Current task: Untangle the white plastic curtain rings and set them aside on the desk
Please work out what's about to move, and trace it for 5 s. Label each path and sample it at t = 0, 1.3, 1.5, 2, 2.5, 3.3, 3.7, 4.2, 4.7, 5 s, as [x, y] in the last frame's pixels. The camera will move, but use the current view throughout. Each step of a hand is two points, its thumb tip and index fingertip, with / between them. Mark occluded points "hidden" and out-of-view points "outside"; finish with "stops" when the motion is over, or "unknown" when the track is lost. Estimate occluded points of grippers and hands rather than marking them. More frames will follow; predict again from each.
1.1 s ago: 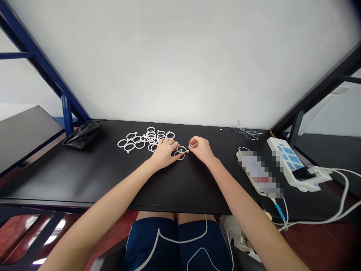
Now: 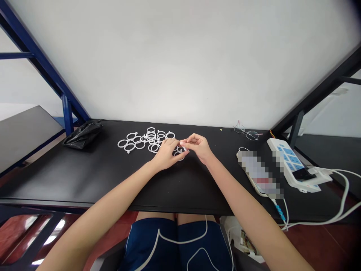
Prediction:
white plastic curtain ring: [180, 145] [178, 139] [178, 139] [177, 139] [175, 139] [175, 140] [174, 141] [174, 140] [160, 136] hidden
left hand: [187, 152]/[185, 147] [181, 141]/[179, 140] [181, 140]/[179, 139] [178, 136]/[178, 145] [177, 136]/[176, 146] [177, 137]/[178, 147] [176, 138]/[176, 148] [179, 140]/[178, 152] [163, 135]/[163, 136] [166, 141]/[164, 135]
right hand: [182, 144]/[190, 144] [185, 139]/[189, 139] [185, 138]/[185, 139] [184, 139]/[184, 140] [183, 138]/[182, 145] [184, 139]/[186, 149] [183, 140]/[185, 151] [183, 140]/[184, 150] [187, 138]/[185, 144] [185, 139]/[184, 144]

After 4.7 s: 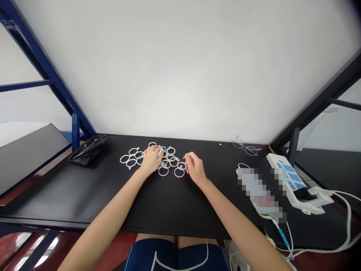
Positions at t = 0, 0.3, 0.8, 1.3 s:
pile of white curtain rings: [151, 158] [151, 158] [155, 155] [162, 156]
left hand: [163, 150]/[163, 151] [167, 156]/[164, 149] [154, 149]/[147, 139] [164, 153]/[163, 146]
right hand: [186, 155]/[185, 160] [185, 155]/[184, 161] [159, 166]/[166, 146] [161, 161]/[164, 150]

